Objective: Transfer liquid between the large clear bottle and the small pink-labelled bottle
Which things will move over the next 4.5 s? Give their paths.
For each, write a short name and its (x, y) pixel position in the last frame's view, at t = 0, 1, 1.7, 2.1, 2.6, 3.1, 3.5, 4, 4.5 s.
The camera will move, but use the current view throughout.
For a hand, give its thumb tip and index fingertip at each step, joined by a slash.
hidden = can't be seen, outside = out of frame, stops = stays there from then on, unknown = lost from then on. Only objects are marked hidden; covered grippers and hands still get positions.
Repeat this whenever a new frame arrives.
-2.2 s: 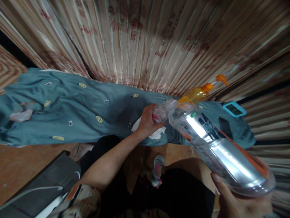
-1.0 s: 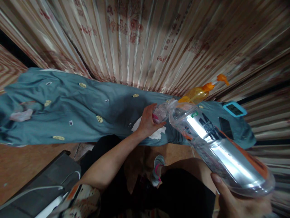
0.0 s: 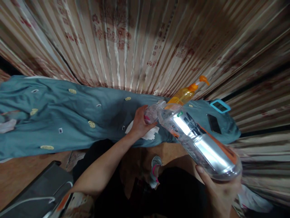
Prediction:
large clear bottle with silver and orange label: (198, 140) (195, 138) (195, 135) (195, 134) (194, 134) (195, 134) (195, 134) (194, 139) (194, 143)
right hand: (193, 161)/(229, 147) (189, 160)/(221, 146) (192, 159)/(221, 142) (195, 156)/(222, 139) (194, 157)/(221, 140) (198, 154)/(217, 143) (196, 156)/(216, 144) (191, 161)/(220, 147) (189, 164)/(222, 151)

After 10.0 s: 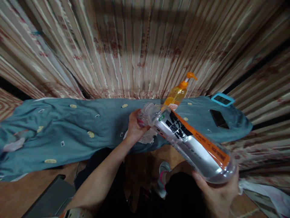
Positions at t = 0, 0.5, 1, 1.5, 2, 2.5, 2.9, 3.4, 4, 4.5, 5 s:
right hand: (186, 167)/(225, 150) (185, 166)/(231, 148) (185, 167)/(232, 149) (185, 167)/(234, 150) (186, 166)/(229, 148) (187, 166)/(227, 149) (187, 167)/(228, 149) (188, 169)/(225, 150) (192, 168)/(225, 148) (190, 167)/(223, 147) (191, 167)/(222, 148)

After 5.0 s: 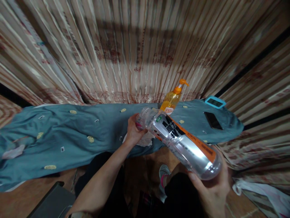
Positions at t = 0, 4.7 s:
right hand: (186, 166)/(213, 147) (184, 172)/(214, 154)

